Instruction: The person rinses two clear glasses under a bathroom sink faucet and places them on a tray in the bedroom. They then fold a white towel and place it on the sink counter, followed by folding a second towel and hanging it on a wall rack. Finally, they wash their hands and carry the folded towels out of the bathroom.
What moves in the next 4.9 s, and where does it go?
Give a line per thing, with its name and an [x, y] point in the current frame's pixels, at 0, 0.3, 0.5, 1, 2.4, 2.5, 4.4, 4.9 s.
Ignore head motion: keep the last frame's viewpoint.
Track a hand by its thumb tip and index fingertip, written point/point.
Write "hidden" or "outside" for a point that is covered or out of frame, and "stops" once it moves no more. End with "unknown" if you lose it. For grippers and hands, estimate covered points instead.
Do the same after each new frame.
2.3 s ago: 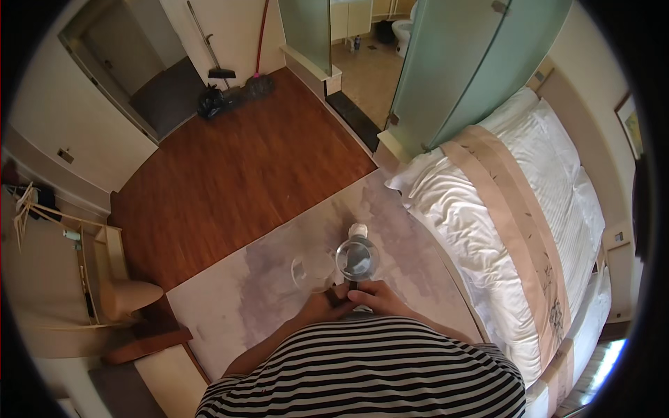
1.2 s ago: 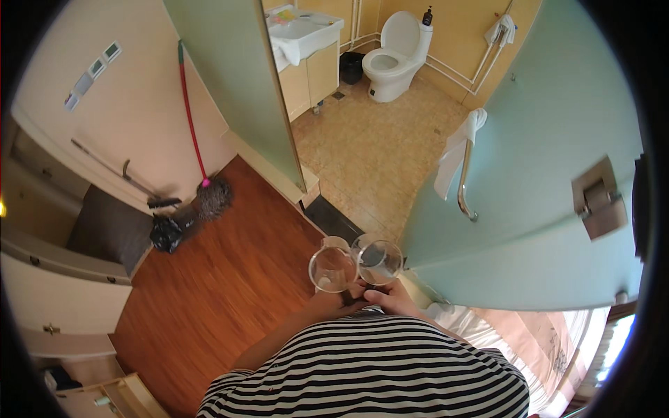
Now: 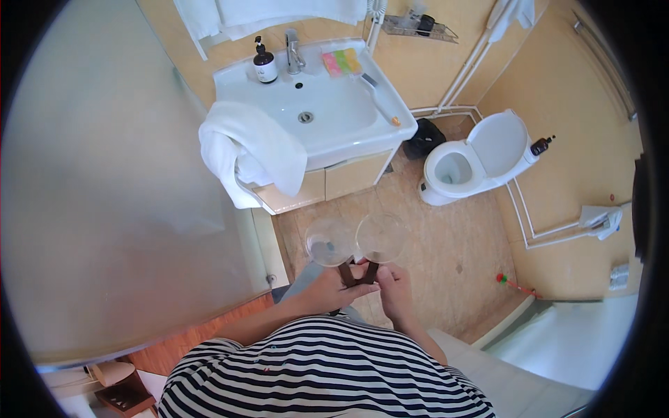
clear glass mug with wooden handle: [329, 241] [320, 154] [305, 109] [293, 103] [285, 103] [284, 102] [309, 109] [305, 107]
clear glass mug with wooden handle: [382, 238] [357, 134] [331, 83] [310, 84] [306, 90] [304, 90] [353, 79] [331, 98]
left hand: [373, 288]/[372, 277] [366, 183]/[370, 190] [345, 123]/[349, 135] [328, 106]/[329, 111] [307, 109]/[313, 119] [304, 109]/[311, 120] [294, 101]/[298, 105] [289, 101]/[295, 102]
right hand: [376, 269]/[365, 268] [374, 182]/[359, 188] [352, 129]/[344, 134] [325, 52]/[320, 57] [315, 107]/[318, 113] [316, 106]/[318, 113] [345, 85]/[345, 93] [345, 97]/[333, 101]

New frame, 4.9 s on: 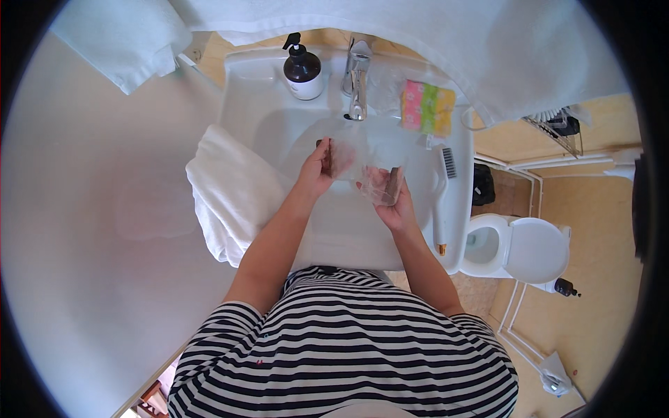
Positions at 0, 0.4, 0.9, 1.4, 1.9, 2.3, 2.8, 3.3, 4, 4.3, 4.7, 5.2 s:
clear glass mug with wooden handle: [345, 158] [346, 160] [345, 162] [348, 148] [351, 142] [352, 140] [344, 139] [351, 159] [352, 160] [354, 164] [353, 158] [347, 155]
clear glass mug with wooden handle: [379, 185] [367, 170] [369, 168] [385, 178] [262, 113] [251, 92] stops
left hand: [326, 139]/[335, 143] [317, 140]/[330, 155] [320, 146]/[331, 145] [334, 154]/[336, 143] [335, 162]/[338, 145] [337, 159]/[338, 146] [334, 160]/[335, 146] [328, 149]/[330, 151] [351, 131]/[351, 135] [343, 135]/[349, 133] [352, 138]/[332, 130] [359, 153]/[339, 133]
right hand: [404, 170]/[385, 172] [395, 166]/[372, 157] [398, 164]/[379, 160] [404, 188]/[407, 179] [280, 127]/[290, 125] [265, 110]/[276, 111] [298, 153]/[297, 136] [358, 157]/[353, 149] [360, 156]/[351, 158] [363, 158]/[346, 168] [374, 152]/[360, 144] [361, 147]/[343, 148]

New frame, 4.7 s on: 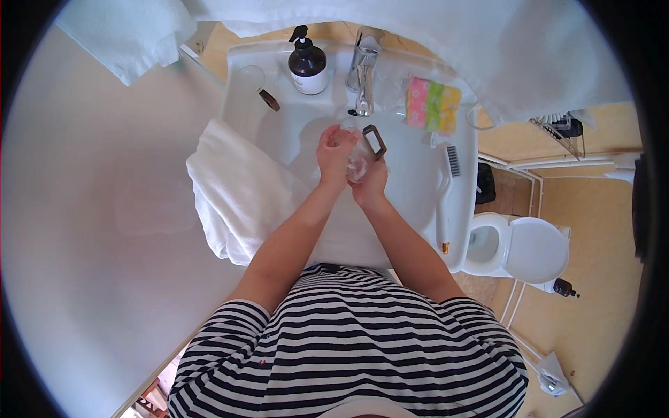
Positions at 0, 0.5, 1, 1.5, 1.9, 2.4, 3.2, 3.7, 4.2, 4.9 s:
clear glass mug with wooden handle: [356, 155] [351, 151] [356, 149] [365, 154] [365, 149] [370, 153] [404, 196] [376, 207] [259, 91] [263, 81]
clear glass mug with wooden handle: [253, 80] [253, 80] [253, 80] [253, 80] [253, 80] [258, 85] [345, 147] [357, 154] [355, 148] [354, 147]
left hand: [356, 134]/[336, 125] [363, 149]/[343, 128] [365, 169]/[345, 130] [365, 172]/[359, 137] [290, 109]/[267, 109] [287, 89]/[288, 87] [347, 158]/[346, 176] [347, 166]/[355, 172] [353, 172]/[356, 171] [350, 161]/[352, 175]
right hand: [378, 149]/[364, 141] [365, 143]/[347, 144] [369, 136]/[351, 138] [355, 162]/[370, 137] [353, 160]/[376, 135] [357, 165]/[373, 139] [409, 171]/[395, 180] [384, 176]/[345, 185] [248, 111]/[269, 78] [266, 156]/[278, 124]

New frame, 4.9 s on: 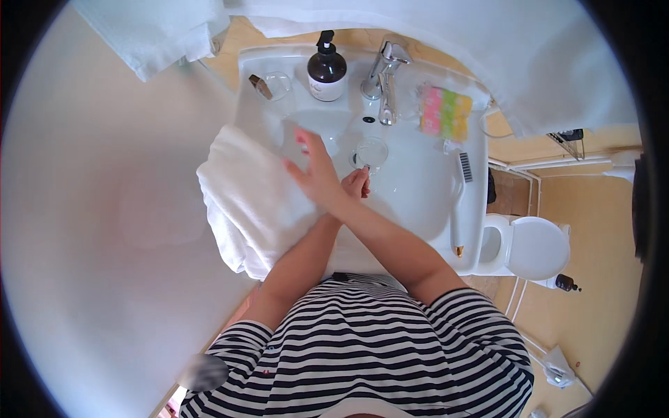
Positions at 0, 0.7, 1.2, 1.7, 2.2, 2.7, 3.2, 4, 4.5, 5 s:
clear glass mug with wooden handle: [371, 155] [374, 172] [374, 167] [370, 168] [367, 157] [363, 154] [369, 158] [364, 172] [386, 185] [405, 199]
left hand: [365, 168]/[366, 182] [364, 150]/[364, 153] [346, 121]/[370, 133] [375, 146]/[364, 131] [377, 141]/[349, 123] [380, 149]/[350, 124] [382, 161]/[362, 139] [374, 163]/[360, 147] [369, 170]/[358, 147] [239, 96]/[236, 75]
right hand: [285, 164]/[296, 130] [369, 184]/[366, 166] [366, 172]/[365, 164] [383, 137]/[354, 154] [391, 153]/[376, 145] [380, 155]/[364, 151] [386, 163]/[383, 156] [402, 158]/[409, 126] [399, 178]/[403, 185] [406, 196]/[419, 201]

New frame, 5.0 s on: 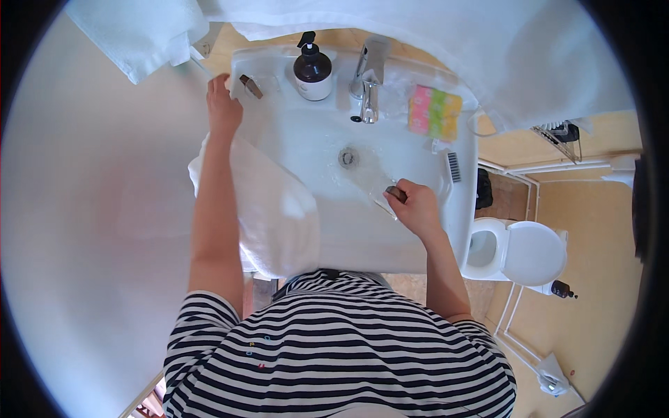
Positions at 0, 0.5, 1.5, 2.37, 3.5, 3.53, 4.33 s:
clear glass mug with wooden handle: [268, 85] [273, 87] hidden [294, 302] outside outside [177, 415]
clear glass mug with wooden handle: [386, 196] hidden hidden [394, 245] [201, 399] [194, 401] [137, 386]
left hand: [231, 96]/[228, 76] [249, 92]/[251, 82] [329, 183]/[334, 178] [278, 312]/[267, 309] outside outside outside
right hand: [389, 194]/[403, 199] [397, 200]/[406, 202] [401, 210]/[402, 213] [421, 237]/[427, 244] [204, 398]/[212, 400] [198, 399]/[206, 402] [135, 382]/[140, 383]

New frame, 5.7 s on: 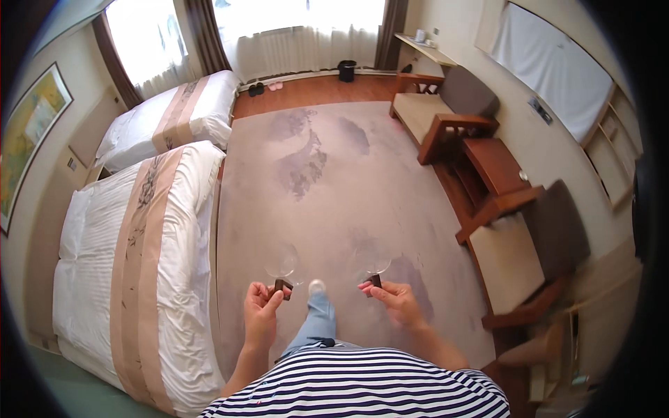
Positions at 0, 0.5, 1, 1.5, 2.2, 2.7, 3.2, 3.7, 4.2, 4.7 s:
clear glass mug with wooden handle: [281, 262] [317, 100] [331, 57] [343, 36] [369, 28] [392, 27] [412, 35] [419, 43] stops
clear glass mug with wooden handle: [370, 258] [373, 111] [363, 59] [366, 43] [385, 31] [401, 32] [418, 38] [422, 47] stops
left hand: [281, 292]/[268, 293] [310, 112]/[302, 112] [326, 62]/[322, 62] [338, 39]/[334, 38] [366, 29]/[363, 28] [388, 28]/[386, 27] [409, 35]/[407, 34] [415, 44]/[414, 43] stops
right hand: [375, 288]/[367, 287] [374, 124]/[368, 126] [362, 65]/[359, 67] [365, 46]/[362, 47] [383, 33]/[381, 34] [398, 33]/[396, 34] [415, 39]/[414, 40] [418, 46]/[417, 47] [417, 46]/[417, 47] [418, 47]/[423, 50]

